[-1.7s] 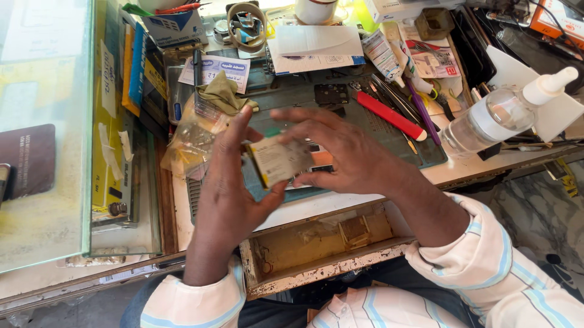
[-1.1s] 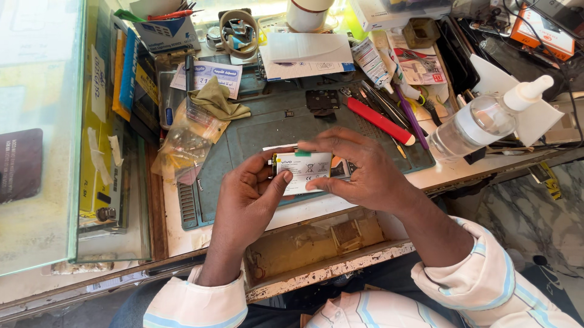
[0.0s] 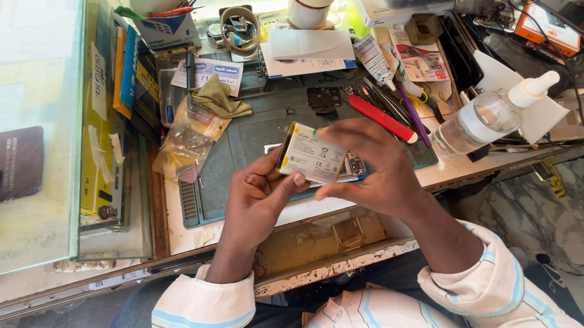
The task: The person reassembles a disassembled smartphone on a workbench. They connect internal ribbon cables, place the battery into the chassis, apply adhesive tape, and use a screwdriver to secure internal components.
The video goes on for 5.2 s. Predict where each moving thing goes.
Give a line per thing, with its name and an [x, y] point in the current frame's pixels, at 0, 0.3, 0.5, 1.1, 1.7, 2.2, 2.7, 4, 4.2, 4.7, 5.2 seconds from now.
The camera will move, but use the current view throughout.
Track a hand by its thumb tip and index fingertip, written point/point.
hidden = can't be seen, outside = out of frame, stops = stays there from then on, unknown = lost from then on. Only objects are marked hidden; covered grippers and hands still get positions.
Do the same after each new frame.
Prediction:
white and yellow phone battery: [313, 154] [298, 139] [314, 139] [340, 138] [328, 161] stops
opened smartphone chassis: [351, 164] [351, 164] [351, 164] [320, 155] [321, 152] [321, 152] [320, 150] [322, 153] [321, 152] [324, 150] [327, 150]
left hand: [299, 177]/[296, 147] [287, 161]/[284, 139] [303, 163]/[294, 139] [312, 185]/[309, 177] [313, 187]/[309, 184] [313, 187]/[306, 184] [312, 185]/[306, 182] [313, 188]/[308, 184] [313, 188]/[308, 184] [312, 187]/[320, 162] [304, 196]/[326, 161]
right hand: [320, 191]/[320, 136] [323, 166]/[320, 135] [335, 133]/[334, 115] [351, 128]/[338, 118] [333, 149]/[318, 141] [337, 154]/[324, 142] [348, 151]/[329, 137] [331, 143]/[331, 137] stops

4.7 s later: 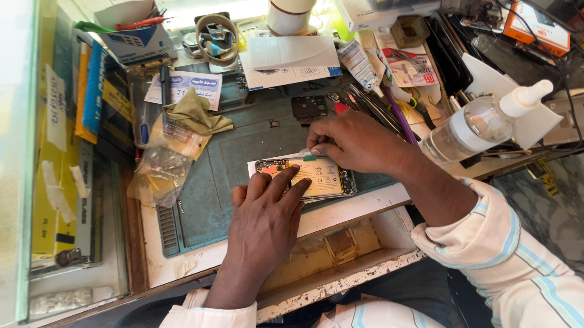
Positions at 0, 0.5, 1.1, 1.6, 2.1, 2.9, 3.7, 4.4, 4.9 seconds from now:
left hand: [299, 205]/[306, 178] [291, 214]/[312, 176] [294, 211]/[310, 178] [298, 206]/[300, 159] [308, 200]/[297, 150] [294, 193]/[267, 144] [298, 202]/[258, 161] stops
right hand: [315, 152]/[316, 146] [315, 155]/[316, 148] [325, 166]/[309, 154] [325, 186]/[319, 173] [325, 200]/[317, 173] [329, 197]/[314, 170] [314, 200]/[291, 167] [306, 175]/[290, 160] [301, 172]/[287, 166]

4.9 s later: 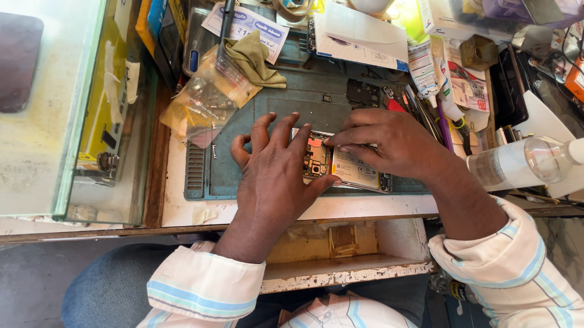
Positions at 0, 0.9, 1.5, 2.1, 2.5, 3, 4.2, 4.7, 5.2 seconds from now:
white and yellow phone battery: [354, 169] [357, 168] [350, 172] [348, 169] [346, 169] [352, 163] [341, 162] [338, 162] [330, 145]
opened smartphone chassis: [343, 163] [345, 163] [342, 164] [341, 164] [341, 164] [343, 161] [337, 161] [335, 161] [327, 145]
white paper card with blue corner: [321, 133] [321, 133] [321, 133] [321, 133] [321, 133] [321, 133] [344, 136] [342, 136] [347, 169]
left hand: [335, 184]/[305, 128] [333, 185]/[305, 127] [334, 184]/[304, 126] [333, 185]/[305, 127] [333, 184]/[306, 128] [332, 182]/[307, 129] [330, 186]/[319, 130] [327, 186]/[321, 125] [323, 175]/[310, 104]
right hand: [345, 154]/[332, 145] [346, 153]/[334, 143] [349, 155]/[335, 147] [340, 152]/[332, 145] [342, 156]/[332, 146] [361, 183]/[355, 132] [355, 192]/[375, 132] [354, 195]/[368, 131] [355, 157]/[367, 104]

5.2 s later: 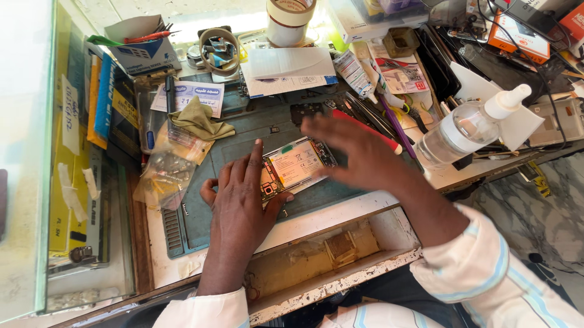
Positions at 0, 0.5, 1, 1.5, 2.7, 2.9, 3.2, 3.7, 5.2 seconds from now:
cream masking tape roll: [290, 8] outside [304, 197] [308, 190] [336, 226] [332, 219] [330, 216] [331, 215] [317, 212]
left hand: [290, 195]/[256, 140] [263, 179]/[258, 155] [290, 204]/[286, 178] [324, 219]/[313, 206] [370, 255]/[359, 235] [365, 249]/[354, 231] [361, 246]/[352, 229] [362, 247]/[353, 227] [338, 233]/[328, 238]
right hand: [315, 171]/[305, 123] [298, 10]/outside [329, 179]/[320, 175] [339, 196]/[336, 177] [372, 229]/[373, 222] [369, 234]/[373, 220] [367, 224]/[364, 208] [370, 216]/[367, 202] [356, 241]/[363, 231]

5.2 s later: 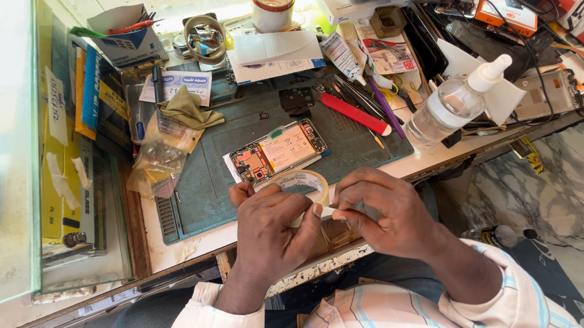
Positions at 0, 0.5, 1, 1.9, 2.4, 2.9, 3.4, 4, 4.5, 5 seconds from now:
cream masking tape roll: [297, 191] [246, 158] outside outside stops
small piece of masking tape: [327, 211] [351, 170] [348, 173] [333, 128] [318, 126] [281, 123] [278, 131] [278, 130] [279, 134] [278, 136]
left hand: [317, 210]/[308, 216] [254, 170]/[251, 170] [287, 1]/outside [297, 168]/[274, 123] [288, 180]/[275, 134] [287, 183]/[271, 141] [288, 187]/[270, 140] [295, 191]/[261, 151] [296, 184]/[264, 149] [292, 183]/[266, 142]
right hand: [336, 218]/[342, 208] [360, 185]/[365, 177] [346, 181]/[358, 176] [335, 143]/[340, 137] [325, 137]/[330, 135] [286, 124]/[296, 120] [282, 131]/[281, 127] [290, 140]/[280, 127] [290, 143]/[282, 133] [292, 150]/[281, 136]

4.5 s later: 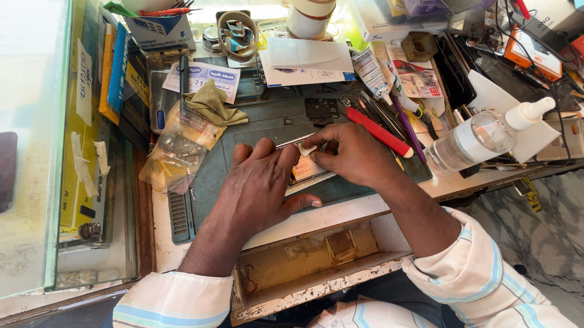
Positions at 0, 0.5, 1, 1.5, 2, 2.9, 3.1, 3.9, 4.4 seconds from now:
small piece of masking tape: [307, 149] [306, 151] [308, 149] [310, 143] [315, 144] [319, 143] [320, 143] [307, 149] [307, 149]
left hand: [322, 204]/[292, 163] [317, 202]/[294, 156] [316, 199]/[293, 140] [314, 196]/[297, 129] [320, 191]/[291, 144] [322, 212]/[296, 148] [321, 214]/[300, 154] [310, 194]/[292, 150] [282, 202]/[263, 143]
right hand: [314, 159]/[306, 146] [316, 166]/[306, 149] [320, 161]/[309, 147] [323, 167]/[311, 156] [338, 169]/[306, 157] [342, 167]/[309, 150] [345, 166]/[308, 149] [352, 160]/[341, 128] [346, 182]/[330, 125]

